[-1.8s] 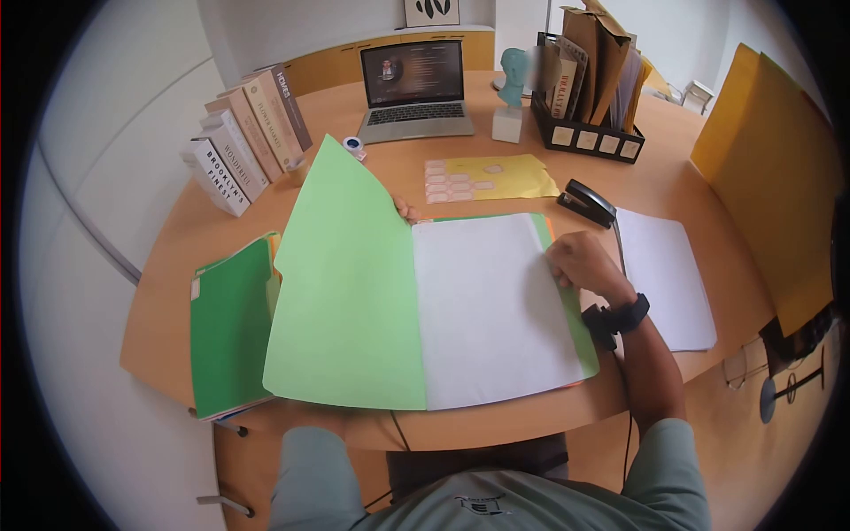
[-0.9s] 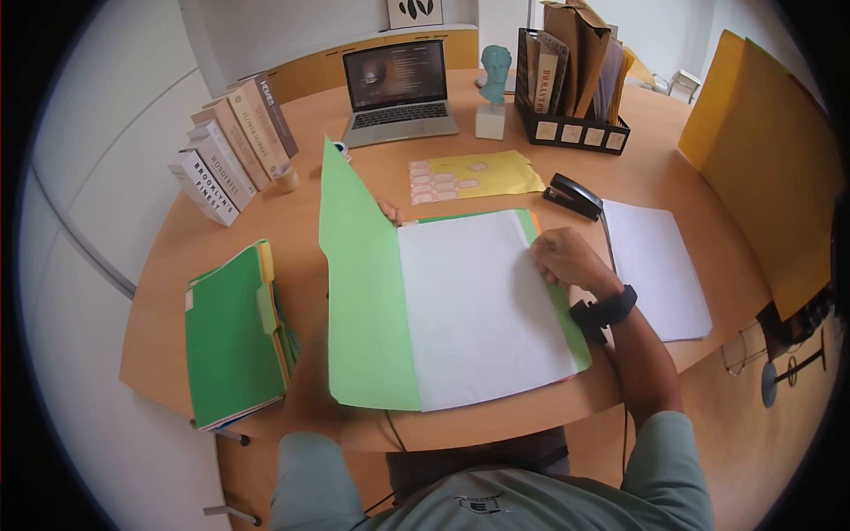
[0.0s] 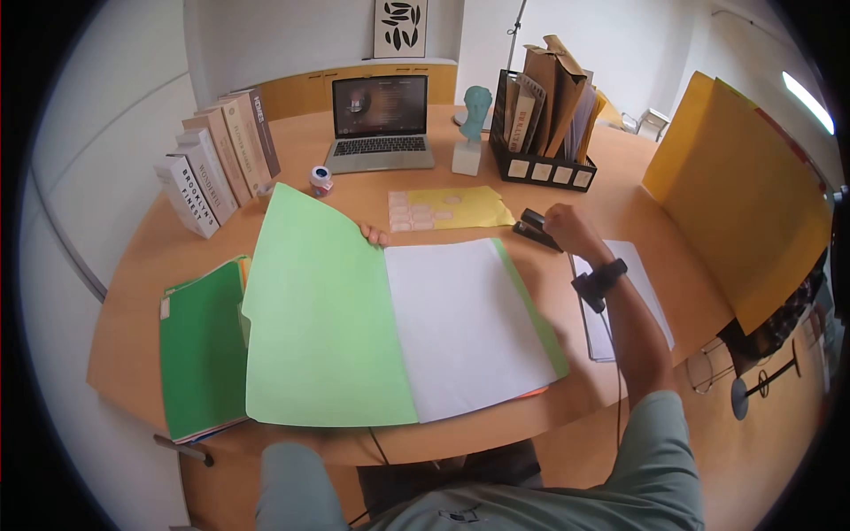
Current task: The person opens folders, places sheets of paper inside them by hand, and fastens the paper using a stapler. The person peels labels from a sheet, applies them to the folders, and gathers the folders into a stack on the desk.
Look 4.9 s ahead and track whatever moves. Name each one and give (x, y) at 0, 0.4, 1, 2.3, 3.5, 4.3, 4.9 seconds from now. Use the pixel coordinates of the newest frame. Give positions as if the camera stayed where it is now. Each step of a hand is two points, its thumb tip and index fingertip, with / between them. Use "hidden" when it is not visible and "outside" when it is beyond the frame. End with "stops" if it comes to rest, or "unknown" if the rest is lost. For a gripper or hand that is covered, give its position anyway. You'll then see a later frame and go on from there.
green folder: (394, 329) (392, 326) (396, 326) (397, 326) (449, 326) (445, 324) (440, 320)
black stapler: (537, 230) (534, 231) (449, 230) (443, 237) (538, 234) stops
left hand: (366, 232)/(376, 240) (367, 235)/(376, 244) (373, 229)/(381, 238) (377, 225)/(383, 236) (376, 256)/(372, 254) (364, 244)/(371, 240) (383, 254)/(386, 259)
right hand: (550, 224)/(550, 224) (542, 233)/(542, 220) (468, 236)/(454, 223) (462, 243)/(442, 233) (420, 215)/(429, 212) (399, 223)/(405, 216) (396, 224)/(391, 217)

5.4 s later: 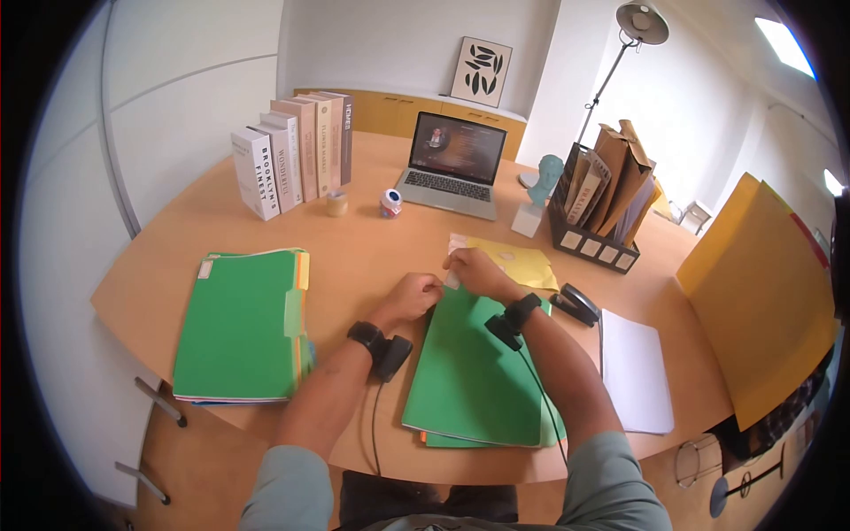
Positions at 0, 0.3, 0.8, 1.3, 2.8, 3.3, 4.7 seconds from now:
green folder: (478, 364) (477, 361) (497, 322) (225, 299) (245, 321) stops
green folder: (458, 443) (458, 443) (458, 443) (458, 443) (565, 374) (466, 370) (463, 371)
white paper sheets: hidden hidden hidden hidden (660, 374) (660, 374) (632, 346)
left hand: (440, 291)/(441, 295) (443, 286)/(445, 288) (433, 253)/(436, 256) (177, 267)/(180, 274) (445, 268)/(452, 259) (423, 265)/(434, 261) (431, 269)/(439, 267)
right hand: (452, 267)/(452, 268) (456, 257)/(452, 257) (589, 220)/(581, 225) (552, 315)/(547, 324) (560, 285)/(532, 279) (623, 330)/(623, 332) (673, 311)/(669, 317)

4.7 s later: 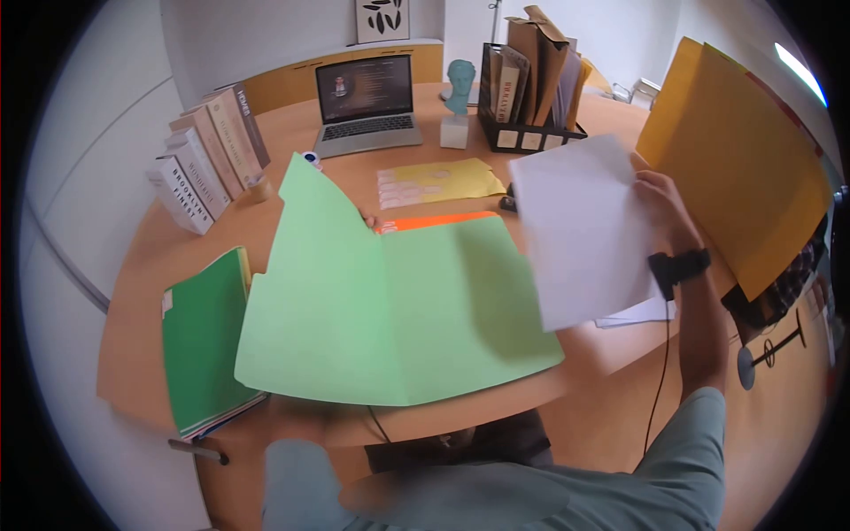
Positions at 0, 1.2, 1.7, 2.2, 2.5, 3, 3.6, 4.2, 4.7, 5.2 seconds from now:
white paper sheets: (587, 232) (463, 296) (465, 298) (460, 304) stops
left hand: (357, 215)/(367, 210) (359, 213)/(367, 211) (359, 212)/(367, 211) (361, 212)/(369, 213) (361, 210)/(370, 212) (364, 208)/(373, 212) (366, 207)/(374, 212) (370, 207)/(377, 213) (373, 205)/(380, 213) (375, 209)/(382, 218)
right hand: (635, 184)/(633, 192) (507, 245)/(508, 251) (509, 247)/(509, 249) (506, 250)/(506, 252) (504, 250)/(508, 251) (509, 253)/(507, 249) (504, 253)/(502, 246) (504, 253)/(506, 249) (510, 236)/(515, 243) (512, 178)/(514, 174)

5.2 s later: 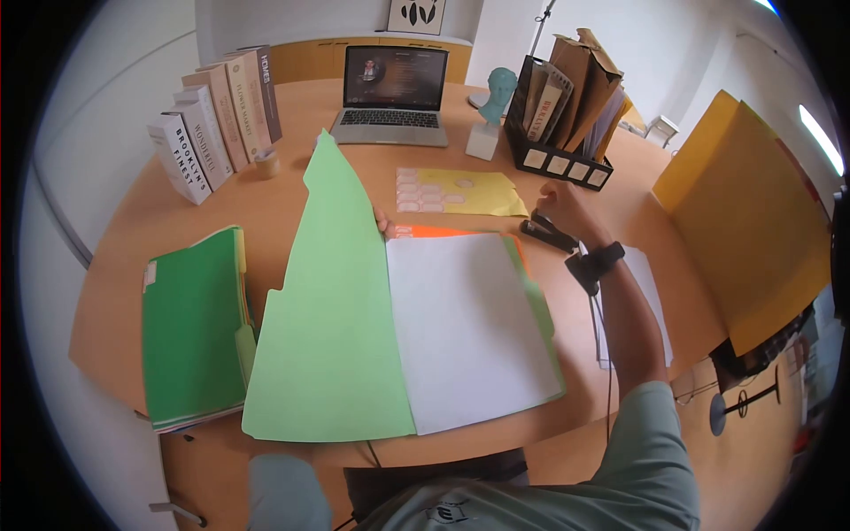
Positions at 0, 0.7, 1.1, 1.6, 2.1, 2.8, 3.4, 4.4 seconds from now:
green folder: (392, 332) (398, 332) (397, 330) (395, 336) (393, 332) (461, 308) (459, 333) (462, 340)
black stapler: (549, 232) (460, 216) (450, 220) (447, 235) (451, 229) (553, 229) stops
left hand: (395, 213)/(400, 224) (396, 216)/(400, 229) (396, 217)/(399, 231) (395, 212)/(398, 227) (389, 210)/(392, 228) (381, 221)/(379, 215) (386, 250)/(383, 241) (373, 238)/(380, 232)
right hand: (542, 204)/(544, 199) (468, 219)/(463, 208) (458, 228)/(448, 223) (460, 243)/(442, 233) (467, 234)/(455, 231) (543, 196)/(544, 195) (428, 202)/(439, 200) (386, 260)/(388, 236)

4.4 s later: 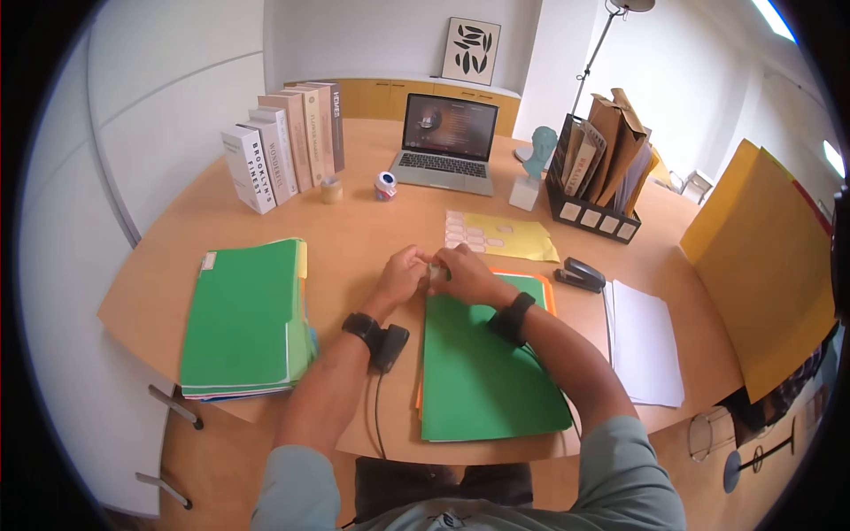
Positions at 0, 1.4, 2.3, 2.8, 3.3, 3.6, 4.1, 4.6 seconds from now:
green folder: (491, 361) (478, 319) (235, 305) (259, 316) stops
orange folder: hidden (576, 388) (576, 388) (576, 388) (566, 347) (562, 336) (532, 346) (492, 343)
left hand: (425, 266)/(431, 262) (417, 243)/(419, 253) (176, 262)/(179, 266) (428, 225)/(433, 228) (459, 255)/(466, 254) (462, 255)/(467, 249) (436, 249)/(443, 253) (423, 252)/(432, 257)
right hand: (434, 285)/(438, 266) (587, 252)/(580, 250) (569, 282)/(562, 292) (583, 281)/(571, 288) (573, 285)/(565, 285) (556, 272)/(552, 258) (624, 304)/(626, 295) (662, 344)/(671, 342)

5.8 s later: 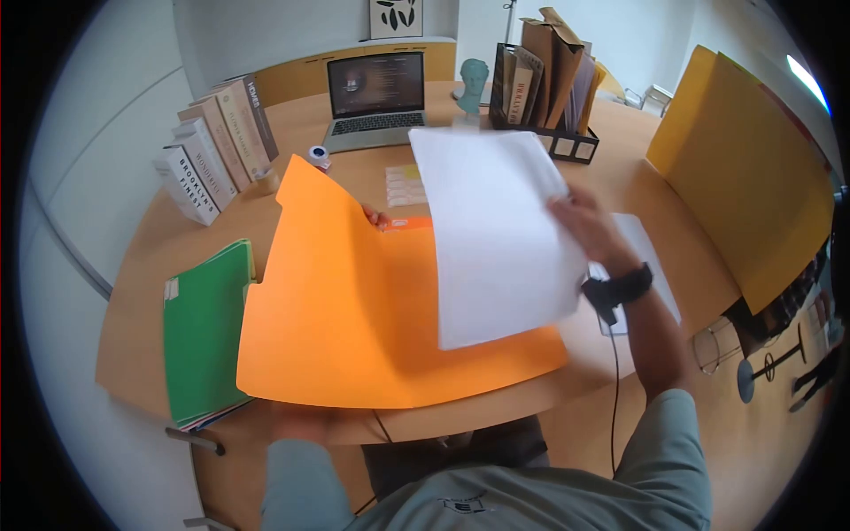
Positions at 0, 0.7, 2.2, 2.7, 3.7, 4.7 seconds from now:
black stapler: (542, 204) (542, 204) (542, 204) (542, 204) (542, 204) (436, 203)
white paper sheets: (502, 236) (468, 301) (467, 308) stops
left hand: (356, 214)/(372, 216) (352, 213)/(369, 214) (348, 211)/(368, 212) (349, 207)/(367, 210) (353, 200)/(370, 204) (359, 196)/(372, 203)
right hand: (554, 202)/(551, 204) (507, 253)/(521, 265) (519, 269)/(531, 280) (518, 271)/(529, 281) (519, 264)/(533, 269) (451, 207)/(439, 197)

